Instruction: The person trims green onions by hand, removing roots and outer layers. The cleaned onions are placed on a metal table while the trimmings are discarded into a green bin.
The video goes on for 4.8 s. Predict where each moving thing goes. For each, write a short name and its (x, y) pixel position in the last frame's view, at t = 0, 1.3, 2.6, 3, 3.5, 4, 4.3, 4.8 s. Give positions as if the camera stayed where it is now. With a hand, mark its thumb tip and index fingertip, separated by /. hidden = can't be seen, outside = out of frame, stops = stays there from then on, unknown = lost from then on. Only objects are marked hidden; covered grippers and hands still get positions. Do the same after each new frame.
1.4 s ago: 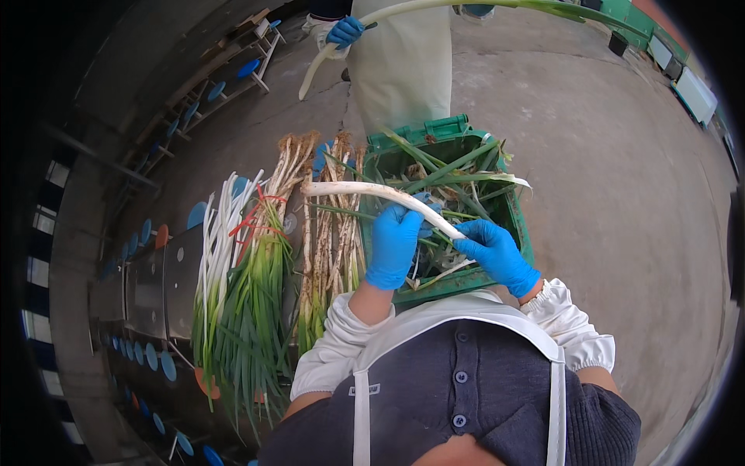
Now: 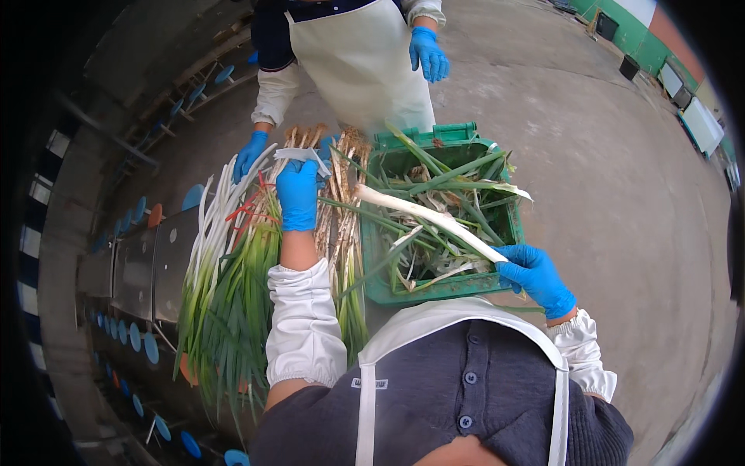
green onion with curved white stalk: (460, 232) (488, 221) (474, 238) (480, 247) (602, 231) (552, 174) (539, 198) (516, 189)
left hand: (319, 164)/(323, 159) (384, 201)/(376, 184) (436, 213)/(419, 226) (402, 194)/(409, 225) (459, 251)/(457, 209) (513, 259)/(524, 244) (432, 207)/(460, 228) (394, 216)/(402, 225)
right hand: (500, 265)/(493, 256) (521, 264)/(521, 246) (495, 262)/(489, 258) (496, 265)/(486, 263) (615, 155)/(582, 141) (624, 41)/(590, 23) (618, 119)/(605, 102) (614, 147)/(611, 131)

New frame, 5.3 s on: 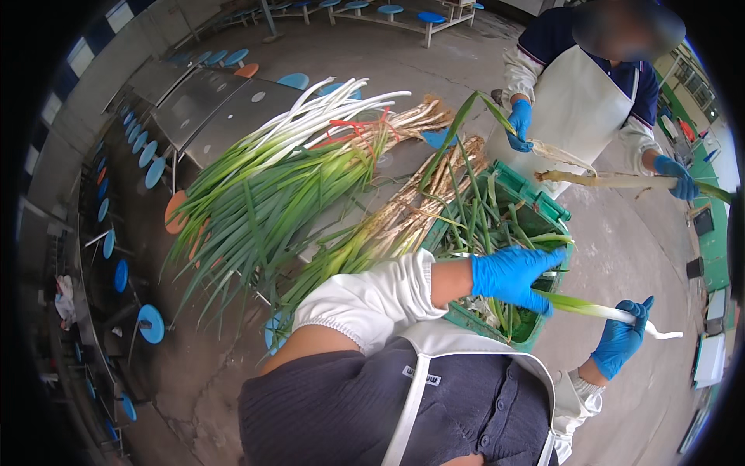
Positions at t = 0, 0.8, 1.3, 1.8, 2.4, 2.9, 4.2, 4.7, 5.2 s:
green onion with curved white stalk: (573, 304) (277, 137) hidden hidden hidden hidden hidden hidden hidden
thick green onion with forked leaves: hidden hidden (378, 240) (361, 191) (365, 196) (497, 251) (520, 244) (505, 235) (511, 207)
left hand: (542, 300)/(556, 245) (192, 194)/(179, 176) (387, 255)/(382, 245) (359, 204)/(349, 195) (346, 223)/(344, 192) (486, 267)/(500, 231) (513, 288)/(508, 256) (545, 232)/(533, 204) (535, 94)/(478, 58)
right hand: (643, 312)/(650, 294) (462, 122)/(446, 123) (504, 322)/(494, 319) (506, 335)/(499, 331) (486, 295)/(479, 293) (505, 265)/(509, 237) (517, 249)/(500, 234) (535, 254)/(531, 249) (510, 303)/(509, 296)

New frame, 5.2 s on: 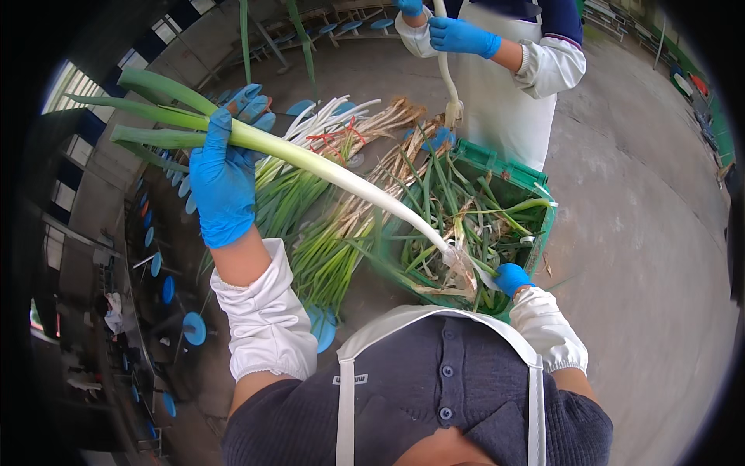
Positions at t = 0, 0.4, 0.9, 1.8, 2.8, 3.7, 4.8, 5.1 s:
thick green onion with forked leaves: (297, 156) (404, 122) (462, 135) (500, 164) (595, 198) (614, 238) (602, 240) (598, 253)
left hand: (224, 112)/(241, 98) (374, 53)/(387, 49) (458, 173)/(459, 167) (487, 201)/(491, 194) (435, 205)/(441, 205) (495, 239)/(482, 207) (407, 189)/(405, 159) (485, 212)/(480, 165)
right hand: (494, 280)/(494, 273) (436, 178)/(424, 157) (458, 177)/(454, 158) (487, 187)/(463, 162) (631, 178)/(607, 168) (706, 257)/(692, 264) (706, 281)/(698, 296) (705, 279)/(696, 296)

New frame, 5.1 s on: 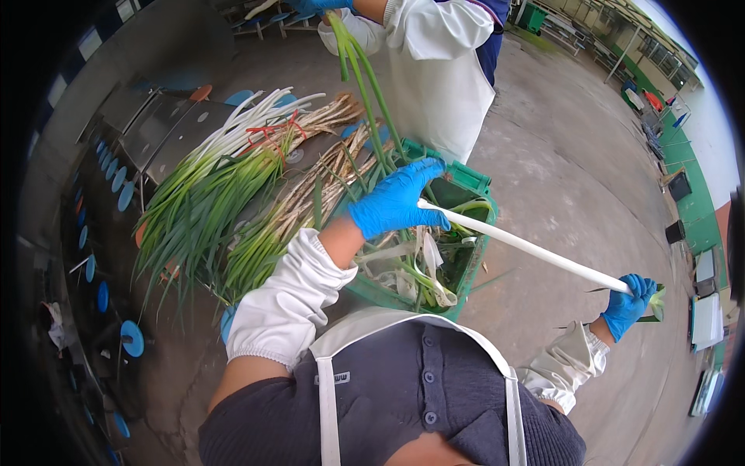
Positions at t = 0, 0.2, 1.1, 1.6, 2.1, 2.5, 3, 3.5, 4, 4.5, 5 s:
thick green onion with forked leaves: (545, 255) (544, 258) (587, 265) (531, 248) (523, 232) (566, 260) (498, 252) (497, 229) (384, 189) (227, 70) (203, 156)
left hand: (438, 219)/(434, 170) (431, 232)/(418, 226) (489, 241)/(493, 204) (567, 178)/(576, 189) (438, 158)/(459, 162) (346, 133)/(367, 143) (489, 263)/(501, 206) (503, 246)/(508, 224) (427, 174)/(417, 170) (128, 18)/(137, 11) (133, 201)/(142, 198)
right hand: (654, 280)/(645, 294) (649, 278)/(641, 292) (567, 260)/(563, 241) (494, 258)/(491, 247) (487, 231)/(478, 231) (543, 245)/(525, 254) (471, 251)/(465, 241) (619, 217)/(601, 175) (629, 200)/(618, 186) (428, 310)/(430, 305) (422, 311)/(424, 310)

